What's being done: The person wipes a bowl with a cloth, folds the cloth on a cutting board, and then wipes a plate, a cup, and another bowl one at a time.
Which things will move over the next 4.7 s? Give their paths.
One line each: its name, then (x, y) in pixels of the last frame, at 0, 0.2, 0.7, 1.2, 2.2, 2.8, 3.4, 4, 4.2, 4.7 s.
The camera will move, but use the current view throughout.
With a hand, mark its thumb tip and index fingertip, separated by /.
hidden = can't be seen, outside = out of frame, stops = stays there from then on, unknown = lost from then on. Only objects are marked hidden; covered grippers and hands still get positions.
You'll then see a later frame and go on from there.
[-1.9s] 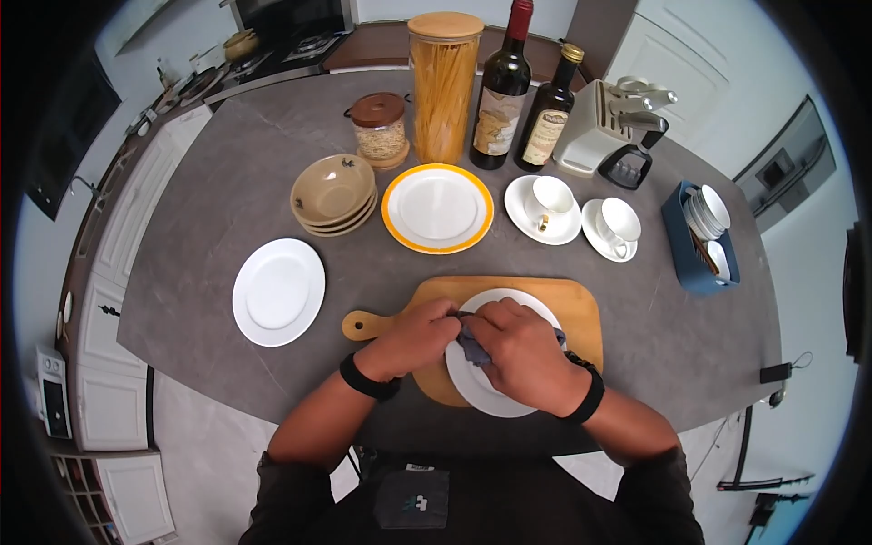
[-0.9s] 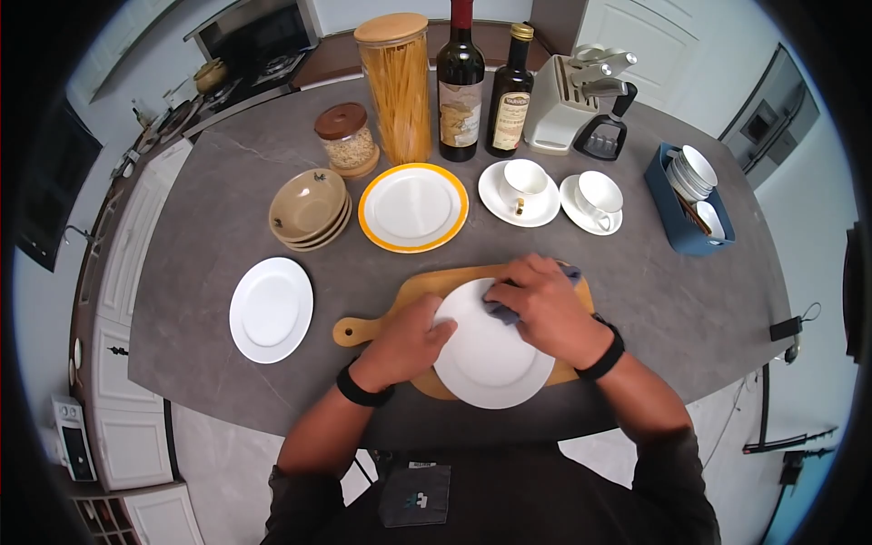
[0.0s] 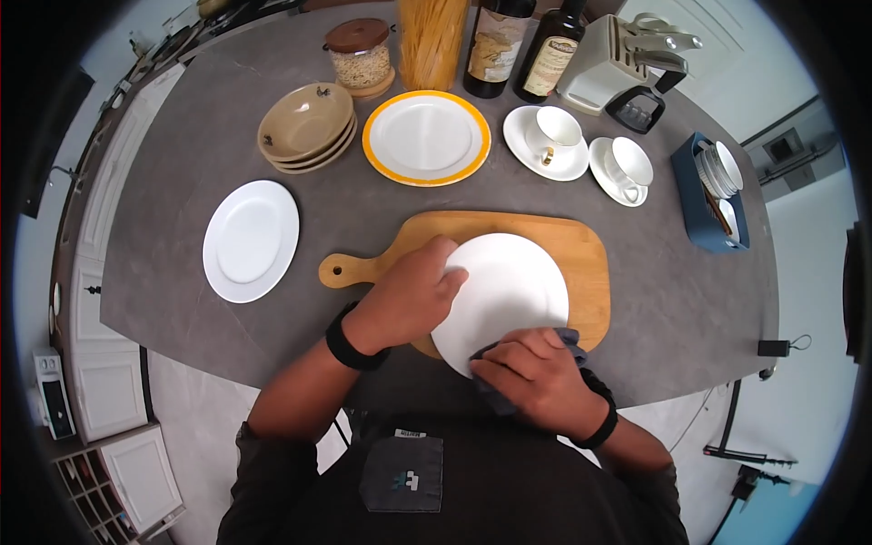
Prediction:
gray cloth: (525, 365) (520, 366) (518, 364) (569, 333) (472, 367) (475, 273) (557, 268) (526, 365) (532, 297) (478, 290)
left hand: (463, 272)/(451, 261) (460, 272)/(448, 264) (462, 271)/(451, 258) (465, 270)/(453, 258) (459, 269)/(450, 259) (462, 228)/(475, 269) (465, 279)/(453, 263) (464, 276)/(452, 255) (466, 275)/(455, 260) (452, 267)/(448, 261)
right hand: (507, 382)/(487, 361) (507, 389)/(491, 375) (493, 390)/(483, 379) (542, 383)/(535, 373) (484, 367)/(456, 362) (485, 280)/(476, 256) (566, 280)/(565, 251) (549, 366)/(532, 335) (551, 314)/(537, 282) (506, 292)/(483, 265)

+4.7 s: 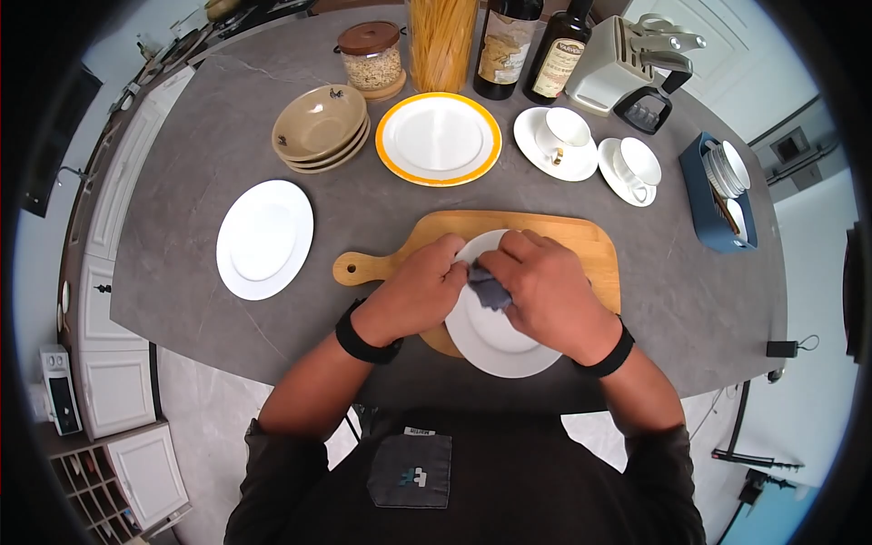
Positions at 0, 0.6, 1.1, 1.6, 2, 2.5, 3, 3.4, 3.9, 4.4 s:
small white plate: (510, 304) (512, 304) (512, 303) (514, 298) (514, 300) (508, 290) (290, 261) (243, 252) (259, 230) (262, 228)
gray cloth: (490, 287) (562, 306) (513, 374) (513, 260) (510, 381) (598, 300) stops
left hand: (465, 264)/(461, 259) (470, 269)/(463, 257) (470, 267)/(466, 254) (470, 268)/(466, 266) (469, 267)/(464, 257) (465, 267)/(459, 269) (238, 284)/(248, 278) (204, 282)/(213, 279) (224, 266)/(221, 273) (371, 281)/(334, 296)
right hand: (518, 289)/(495, 262) (576, 306)/(559, 286) (529, 373)/(506, 352) (538, 275)/(516, 244) (530, 381)/(497, 359) (604, 314)/(599, 290) (609, 316)/(605, 287) stops

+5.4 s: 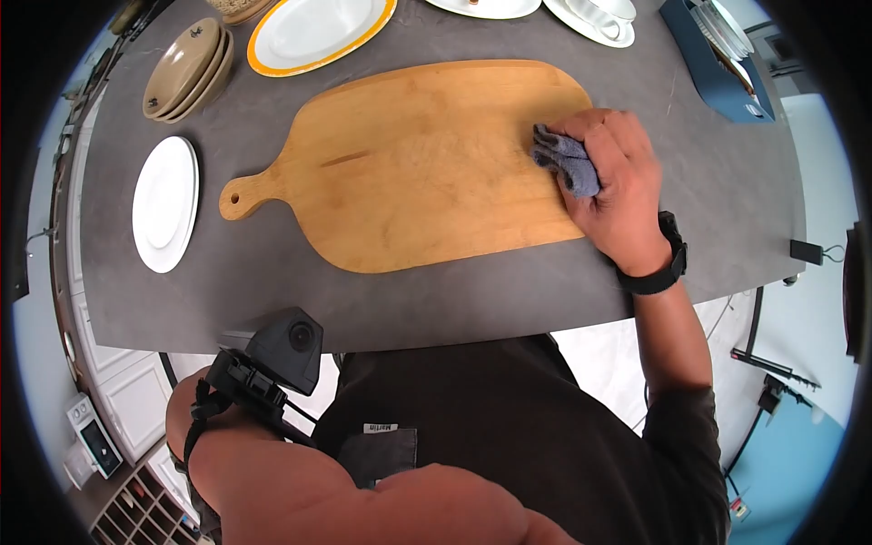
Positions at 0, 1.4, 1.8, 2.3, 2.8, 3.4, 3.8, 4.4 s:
gray cloth: (565, 159) (565, 155) (569, 157) (575, 148) (501, 175) (372, 87) (372, 178) (522, 150)
yellow-rimmed plate: (322, 26) (320, 24) (322, 21) (433, 128) (442, 136) (449, 130) (449, 138) (452, 136)
left hand: (539, 544)/outside (265, 51)/(284, 65) (272, 37)/(290, 38) (332, 130)/(354, 108) (336, 142)/(355, 106) (338, 145)/(363, 118) (331, 135)/(361, 126) (336, 127)/(363, 113)
right hand: (576, 167)/(558, 132) (585, 172)/(567, 123) (586, 175)/(570, 127) (579, 162)/(574, 120) (531, 195)/(494, 142) (401, 100)/(385, 79) (409, 188)/(346, 166) (556, 163)/(506, 136)

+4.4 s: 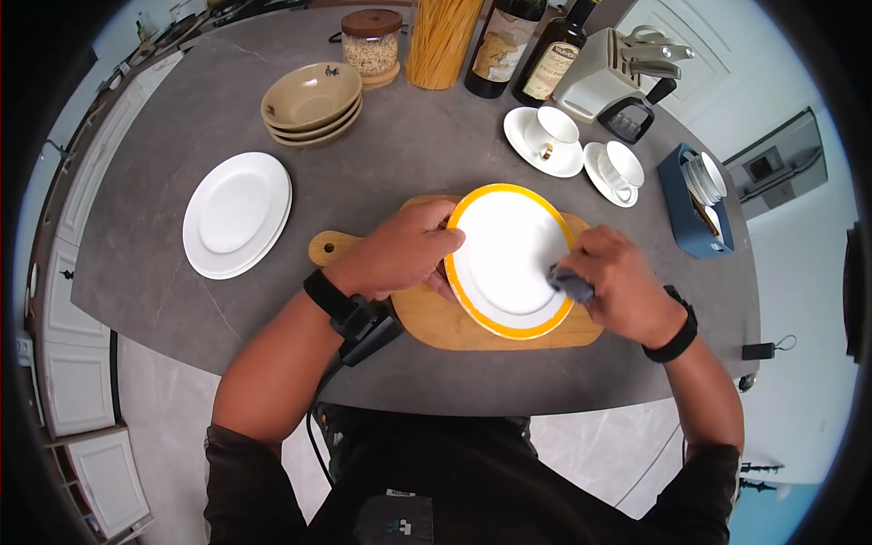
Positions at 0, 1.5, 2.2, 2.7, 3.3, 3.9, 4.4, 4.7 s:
gray cloth: (571, 282) (481, 246) (487, 229) (546, 202) (533, 344) (474, 250) (557, 336) (588, 310)
left hand: (467, 233)/(472, 226) (459, 232)/(469, 237) (466, 225)/(475, 232) (461, 223)/(468, 229) (460, 226)/(465, 230) (458, 218)/(470, 226) (467, 234)/(469, 197) (469, 229)/(466, 210)
right hand: (588, 293)/(565, 272) (501, 267)/(476, 230) (512, 238)/(480, 215) (560, 214)/(546, 191) (559, 352)/(531, 321) (494, 270)/(478, 243) (569, 345)/(546, 321) (595, 323)/(583, 298)

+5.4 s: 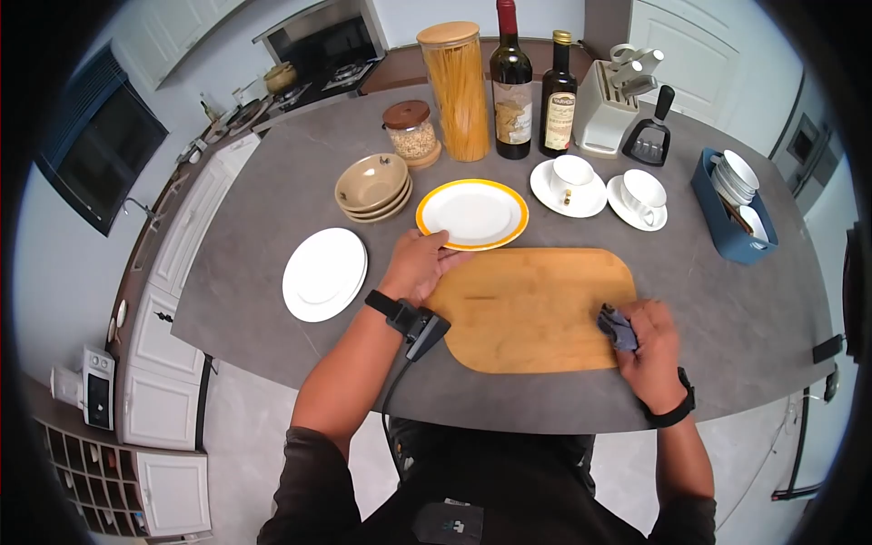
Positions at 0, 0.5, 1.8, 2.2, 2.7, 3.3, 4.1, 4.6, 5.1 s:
small white plate: (326, 268) (326, 268) (326, 268) (323, 271) (358, 268) (468, 187) (471, 185) stops
large white plate: (324, 277) (324, 277) (324, 277) (324, 278) (359, 279) (469, 195) (471, 193) stops
left hand: (447, 229)/(454, 229) (450, 211)/(454, 212) (295, 289)/(292, 307) (290, 291)/(298, 294) (312, 298)/(322, 291) (440, 205)/(443, 206) (448, 209)/(443, 217) (445, 209)/(440, 223) (535, 185)/(528, 194)

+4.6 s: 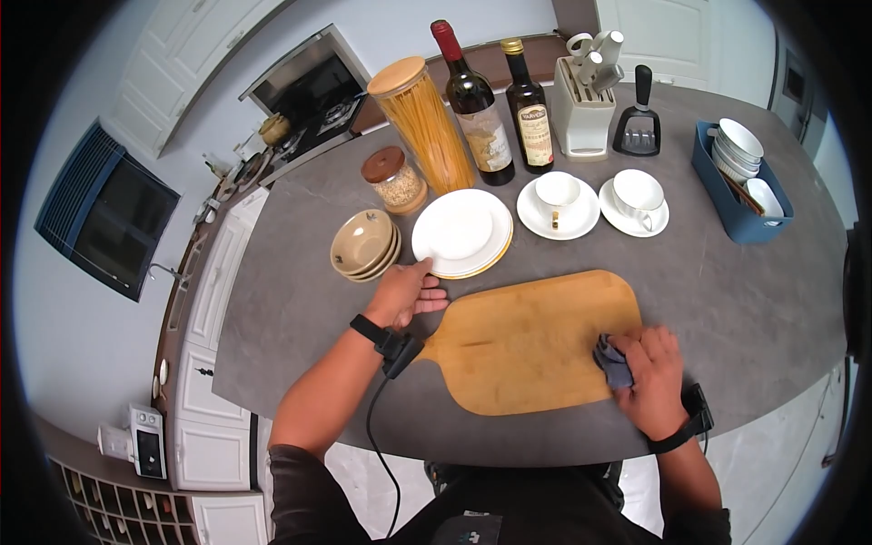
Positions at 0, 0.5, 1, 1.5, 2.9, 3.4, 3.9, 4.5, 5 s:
gray cloth: (612, 362) (615, 361) (615, 359) (627, 354) (546, 362) (545, 337) (553, 346) (552, 352) (557, 341)
white cup with gold handle: (557, 195) (557, 195) (556, 194) (559, 221) (521, 326) (515, 330) stops
left hand: (431, 261)/(430, 274) (509, 224)/(506, 232) (566, 220)/(560, 229) (530, 233)/(532, 253) (498, 342)/(488, 348) (496, 346)/(479, 356) (494, 342)/(479, 353) (494, 346)/(491, 347) (495, 348)/(491, 349)
right hand: (627, 376)/(618, 342) (626, 376)/(618, 340) (627, 377)/(620, 340) (637, 369)/(629, 333) (548, 368)/(535, 334) (543, 336)/(534, 312) (550, 342)/(546, 316) (546, 357)/(541, 330) (546, 351)/(544, 320)

